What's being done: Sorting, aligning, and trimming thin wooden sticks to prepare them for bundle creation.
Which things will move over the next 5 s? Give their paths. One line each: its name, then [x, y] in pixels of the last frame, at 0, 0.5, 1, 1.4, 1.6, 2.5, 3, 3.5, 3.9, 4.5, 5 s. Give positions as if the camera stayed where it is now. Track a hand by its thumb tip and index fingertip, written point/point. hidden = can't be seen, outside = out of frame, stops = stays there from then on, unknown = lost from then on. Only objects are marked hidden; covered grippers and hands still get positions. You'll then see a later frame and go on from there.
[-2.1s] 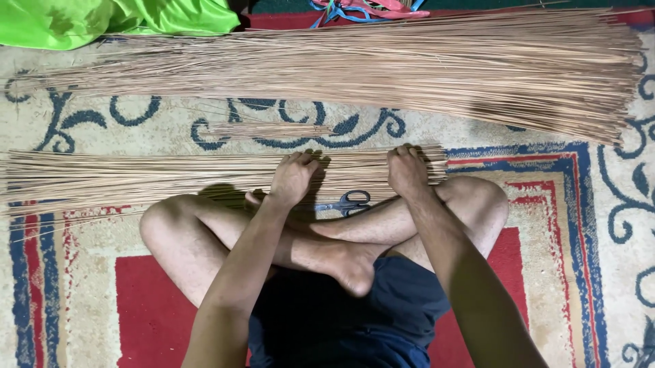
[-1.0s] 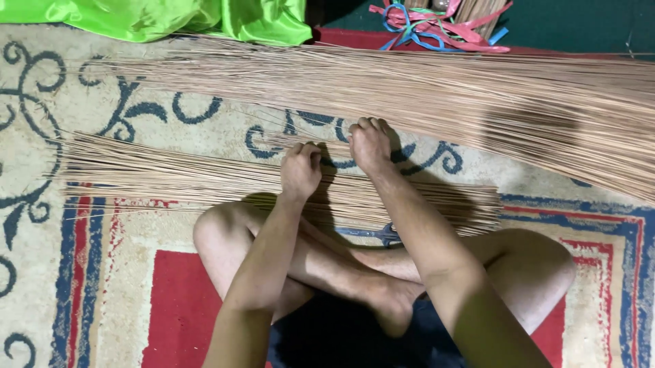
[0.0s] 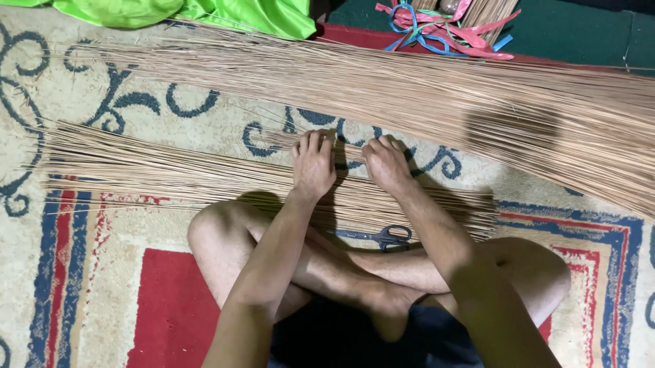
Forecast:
few long thin wooden sticks: hidden hidden hidden hidden hidden [365, 120] [380, 156] [390, 107] [391, 93] [396, 121] [395, 161]
left hand: [332, 155]/[332, 140] [313, 140]/[304, 135] [314, 137]/[307, 135] [326, 130]/[323, 126] [324, 118]/[323, 116] [356, 127]/[362, 121] [325, 152]/[327, 152] [344, 106]/[339, 107] [340, 93]/[342, 86] [366, 121]/[363, 123] [373, 169]/[377, 166]
right hand: [367, 159]/[369, 157] [365, 150]/[364, 145] [374, 135]/[377, 130] [371, 113]/[375, 110] [366, 106]/[369, 100] [373, 128]/[374, 124] [443, 164]/[441, 160] [458, 121]/[455, 116] [455, 113]/[451, 110] [440, 132]/[437, 128] [420, 166]/[416, 161]

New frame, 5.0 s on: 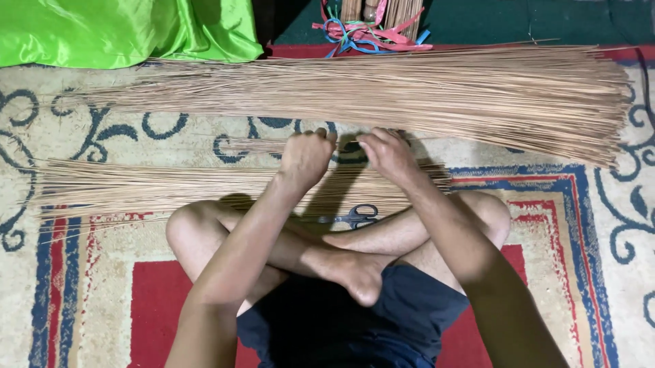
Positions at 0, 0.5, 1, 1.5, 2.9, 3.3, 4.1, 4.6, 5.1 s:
few long thin wooden sticks: [340, 142] [311, 170] [276, 177] [279, 175] [277, 171] [275, 178] [267, 176] [264, 176] [287, 180]
left hand: [319, 149]/[324, 147] [288, 175]/[288, 174] [313, 179]/[316, 180] [348, 174]/[353, 174] [350, 159]/[358, 158] [348, 170]/[357, 171] [342, 167]/[346, 173] [337, 166]/[342, 173] [359, 182]/[358, 183]
right hand: [365, 144]/[362, 141] [394, 168]/[390, 166] [407, 173]/[401, 170] [447, 172]/[440, 169] [474, 136]/[480, 132] [468, 145]/[479, 137] [457, 148]/[471, 140] [459, 149]/[479, 141] [382, 178]/[379, 176]

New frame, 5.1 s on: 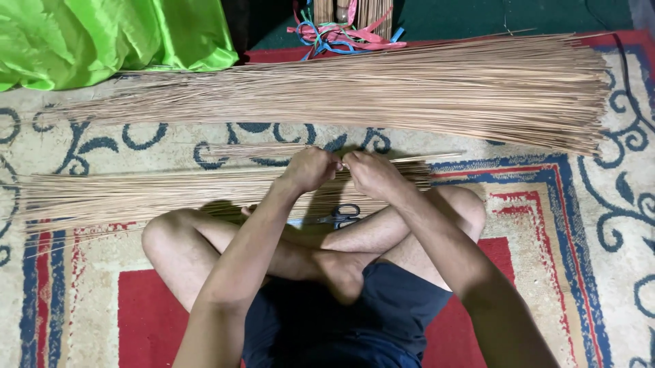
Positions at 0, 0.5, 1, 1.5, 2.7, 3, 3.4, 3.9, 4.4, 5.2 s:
dark-handled scissors: [335, 218] [335, 218] [335, 218] [335, 218] [335, 218] [335, 218] [335, 218] [335, 218] [336, 216] [353, 171]
few long thin wooden sticks: [261, 176] [285, 164] [321, 158] [339, 163] [436, 163] [427, 167] [430, 168] [418, 168] [435, 173] [437, 171]
left hand: [333, 173]/[331, 174] [307, 165]/[305, 171] [314, 165]/[307, 164] [326, 170]/[321, 174] [305, 171]/[306, 174] [296, 176]/[298, 176] [302, 165]/[303, 145] [285, 153]/[284, 137] [280, 158]/[284, 147] [273, 149]/[278, 139]
right hand: [355, 169]/[352, 167] [390, 163]/[388, 163] [378, 166]/[375, 165] [353, 168]/[353, 167] [385, 166]/[380, 167] [359, 170]/[358, 173] [320, 165]/[319, 164] [314, 158]/[312, 164] [350, 216]/[348, 211] [374, 185]/[385, 179]

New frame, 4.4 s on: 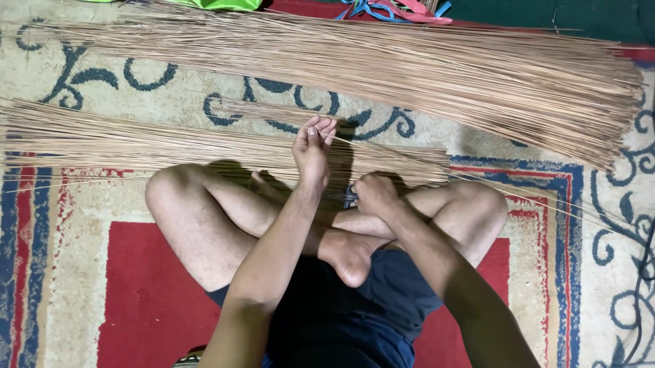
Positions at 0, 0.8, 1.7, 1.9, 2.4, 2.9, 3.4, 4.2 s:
dark-handled scissors: [350, 198] [396, 164] [332, 116] [331, 115] [333, 118] [329, 117] [339, 110] [375, 117]
few long thin wooden sticks: [471, 180] [475, 179] [454, 160] [449, 157] [452, 159] [459, 162] [465, 170] [477, 182]
left hand: [309, 129]/[315, 117] [303, 117]/[310, 107] [318, 124]/[323, 113] [317, 123]/[321, 110] [318, 125]/[323, 111] [320, 129]/[328, 127] [319, 131]/[326, 123] [312, 132]/[318, 124]
right hand: [365, 201]/[363, 196] [416, 184]/[425, 178] [349, 131]/[362, 106] [350, 128]/[361, 106] [353, 132]/[364, 110] [349, 126]/[361, 111] [362, 118]/[364, 108] [393, 125]/[399, 119]

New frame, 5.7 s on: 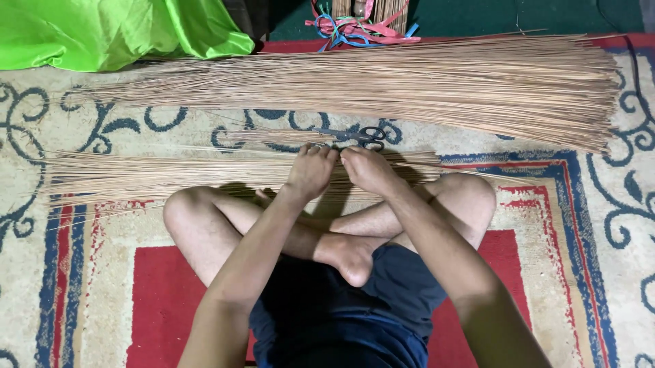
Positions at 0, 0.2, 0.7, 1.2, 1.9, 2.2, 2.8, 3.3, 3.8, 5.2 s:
few long thin wooden sticks: [340, 156] [327, 158] [286, 160] [256, 158] hidden hidden hidden hidden hidden hidden
left hand: [328, 166]/[329, 156] [302, 170]/[309, 162] [319, 168]/[321, 162] [288, 171]/[296, 167] [298, 168]/[297, 164] [298, 168]/[296, 164] [299, 165]/[296, 150] [284, 149]/[280, 133] [241, 125]/[246, 120] [280, 98]/[276, 93]
right hand: [348, 163]/[345, 165] [358, 164]/[357, 165] [351, 166]/[350, 166] [360, 165]/[358, 163] [363, 165]/[361, 162] [363, 165]/[360, 162] [419, 128]/[434, 144] [410, 128]/[436, 132] [374, 137]/[386, 121] [317, 106]/[317, 99]

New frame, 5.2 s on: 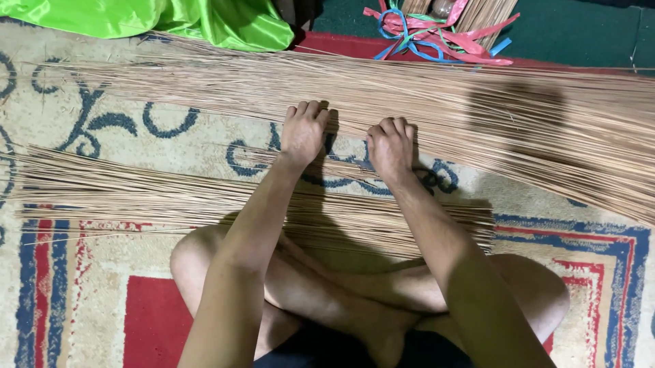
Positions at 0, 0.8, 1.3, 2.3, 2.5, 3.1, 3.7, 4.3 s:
few long thin wooden sticks: hidden [363, 133] [374, 179] [332, 203] [315, 210] [303, 205] [300, 201] [304, 215]
left hand: [327, 125]/[323, 120] [333, 141]/[336, 135] [320, 181]/[322, 180] [319, 210]/[316, 204] [378, 223]/[379, 220] [385, 213]/[390, 209] [374, 207]/[382, 204] [388, 210]/[390, 210]
right hand: [369, 140]/[371, 134] [385, 144]/[388, 143] [407, 184]/[410, 183] [444, 217]/[444, 215] [412, 226]/[411, 223] [488, 221]/[481, 216] [482, 226]/[478, 217] [506, 228]/[502, 214]

